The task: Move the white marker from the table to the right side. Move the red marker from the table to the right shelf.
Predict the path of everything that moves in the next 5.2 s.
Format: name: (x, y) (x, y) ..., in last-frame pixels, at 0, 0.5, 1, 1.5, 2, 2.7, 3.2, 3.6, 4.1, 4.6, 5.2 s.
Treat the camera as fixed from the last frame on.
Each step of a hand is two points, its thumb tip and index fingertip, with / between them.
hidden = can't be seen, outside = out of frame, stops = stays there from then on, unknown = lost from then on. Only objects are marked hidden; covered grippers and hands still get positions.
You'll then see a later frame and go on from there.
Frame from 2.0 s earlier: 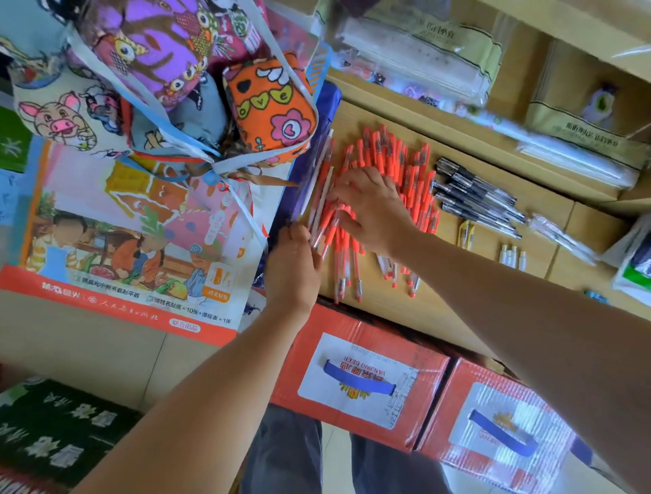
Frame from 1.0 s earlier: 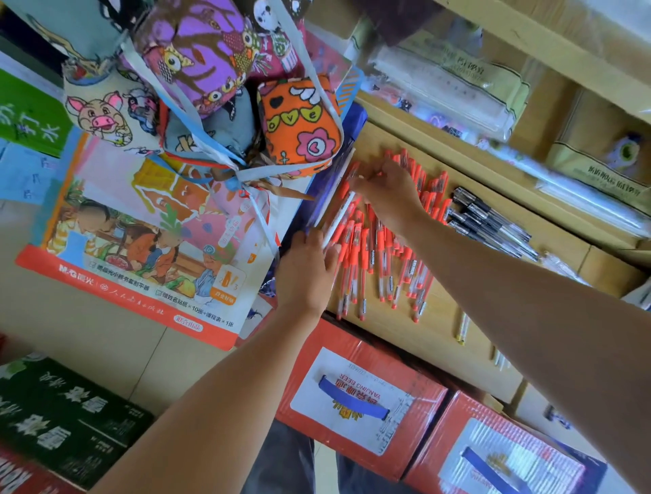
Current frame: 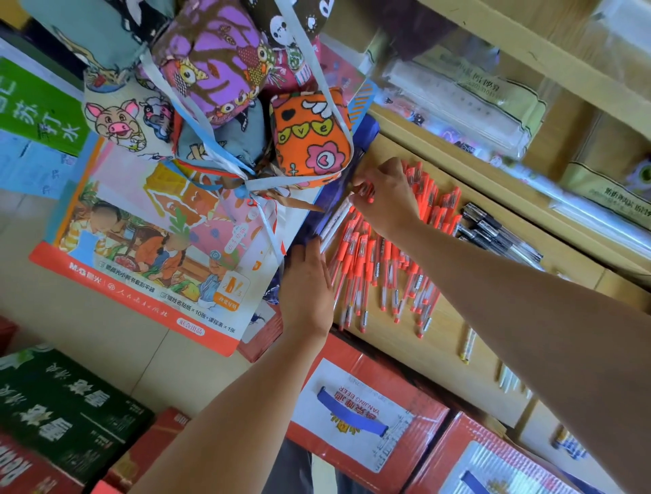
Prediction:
pair of white markers: (334, 225) (326, 246) (319, 249) (388, 261) (533, 358) (483, 329) stops
left hand: (316, 255)/(316, 235) (308, 276)/(308, 258) (313, 273)/(301, 276) (382, 300)/(374, 296) (519, 398)/(501, 402) (475, 372)/(489, 352) (471, 371)/(482, 362) (412, 317)/(419, 303) (361, 295)/(334, 246) (347, 280)/(324, 238) (367, 275)/(370, 237)
right hand: (353, 194)/(354, 182) (349, 218)/(341, 209) (358, 219)/(345, 213) (390, 251)/(396, 255) (527, 374)/(544, 398) (535, 353)/(551, 337) (537, 354)/(538, 348) (499, 309)/(498, 301) (426, 269)/(455, 246) (402, 257)/(428, 228) (418, 256)/(436, 254)

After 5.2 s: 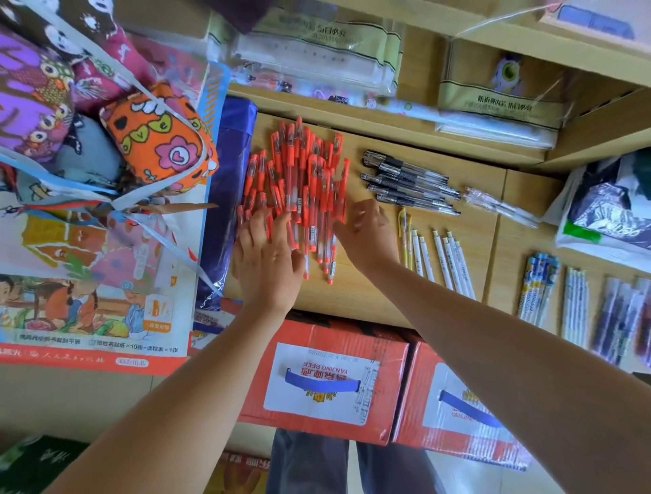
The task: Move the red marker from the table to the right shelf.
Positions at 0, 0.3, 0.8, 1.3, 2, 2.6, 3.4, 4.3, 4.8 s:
bunch of red markers: (340, 212) (335, 216) (344, 229) (363, 231) (354, 240) (417, 267) outside outside outside
bunch of red markers: (260, 224) (260, 224) (260, 224) (253, 241) (263, 251) (340, 282) outside outside outside
left hand: (294, 252)/(284, 215) (290, 255)/(282, 216) (287, 256)/(276, 221) (272, 267)/(234, 253) (267, 257)/(258, 259) (346, 273)/(346, 292) outside outside outside
right hand: (335, 217)/(354, 210) (316, 215)/(351, 219) (324, 231)/(356, 223) (348, 236)/(354, 229) (340, 243)/(345, 236) (395, 269)/(405, 284) outside outside outside

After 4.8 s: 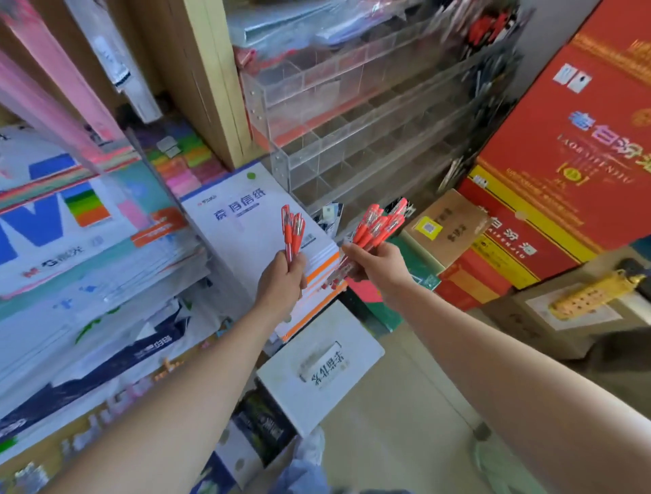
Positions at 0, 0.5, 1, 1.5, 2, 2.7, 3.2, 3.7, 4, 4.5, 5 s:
bunch of red markers: (366, 239) (360, 129) (337, 95) (323, 111) (315, 123) (305, 110) stops
bunch of red markers: (293, 244) (298, 164) (286, 149) (279, 152) (281, 153) (295, 143) (326, 114) (323, 105) (324, 96) (316, 107) (312, 113)
left hand: (302, 249)/(301, 269) (308, 170)/(305, 183) (294, 160)/(293, 171) (288, 165)/(287, 175) (291, 168)/(289, 175) (305, 163)/(306, 169) (324, 141)/(315, 151) (294, 143)/(282, 141) (294, 132)/(290, 132) (298, 124)/(292, 118) (310, 159)/(295, 149)
right hand: (344, 245)/(348, 256) (340, 140)/(346, 147) (316, 104)/(322, 108) (309, 130)/(314, 128) (319, 127)/(316, 126) (296, 125)/(295, 140) (325, 102)/(328, 109) (323, 89)/(328, 99) (321, 79)/(327, 93) (308, 114)/(311, 111) (313, 104)/(322, 109)

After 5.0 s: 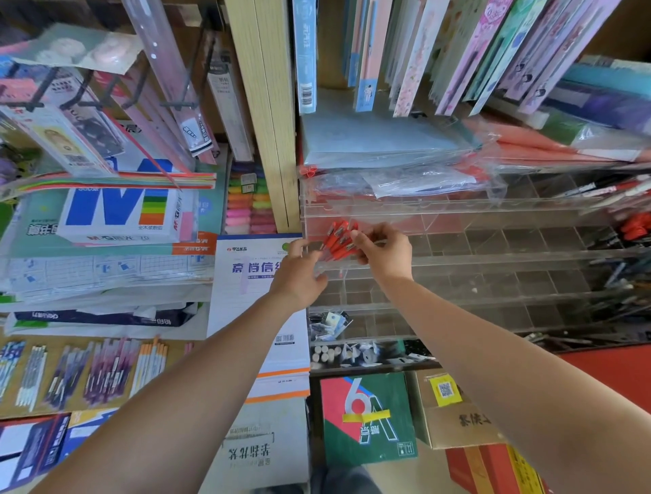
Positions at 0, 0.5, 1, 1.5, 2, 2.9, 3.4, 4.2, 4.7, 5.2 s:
left hand: (326, 275)/(324, 254) (328, 282)/(325, 248) (248, 282)/(250, 270) outside outside outside outside outside outside outside
right hand: (352, 231)/(361, 239) (353, 239)/(357, 244) (282, 266)/(274, 271) (5, 429)/(4, 426) outside outside outside outside outside outside

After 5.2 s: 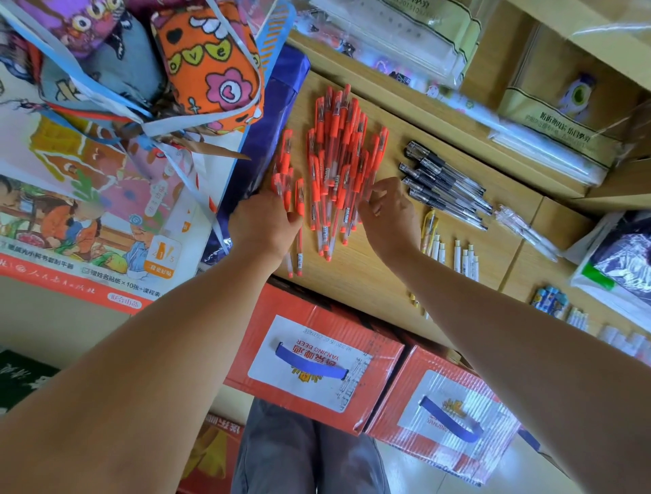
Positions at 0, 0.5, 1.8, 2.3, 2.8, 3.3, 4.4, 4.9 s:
bunch of red markers: (371, 175) (369, 203) (650, 334) outside outside outside outside outside
bunch of red markers: (285, 209) (279, 206) outside outside outside outside outside outside
left hand: (299, 204)/(277, 216) (281, 201)/(275, 217) (504, 480)/(495, 492) outside outside outside outside outside
right hand: (363, 195)/(374, 187) (358, 216)/(385, 211) (590, 371)/(617, 393) outside outside outside outside outside

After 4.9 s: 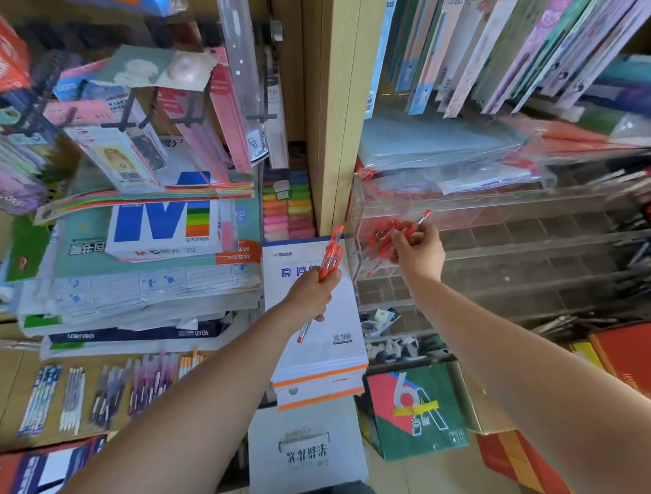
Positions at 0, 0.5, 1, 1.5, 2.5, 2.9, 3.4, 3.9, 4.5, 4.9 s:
bunch of red markers: (323, 277) (312, 280) (306, 291) (394, 305) (485, 229) (458, 233) (456, 238) (376, 293) hidden hidden
left hand: (340, 269)/(337, 279) (335, 274)/(333, 282) (330, 285)/(329, 291) (406, 311)/(395, 319) (406, 267)/(380, 236) (404, 267)/(384, 237) (382, 261)/(373, 242) (131, 410)/(144, 407) outside outside
right hand: (393, 232)/(404, 233) (401, 232)/(411, 238) (400, 255)/(401, 254) (377, 286)/(381, 281) (460, 219)/(467, 226) (437, 229)/(442, 228) (442, 233)/(445, 233) (188, 368)/(179, 367) outside outside

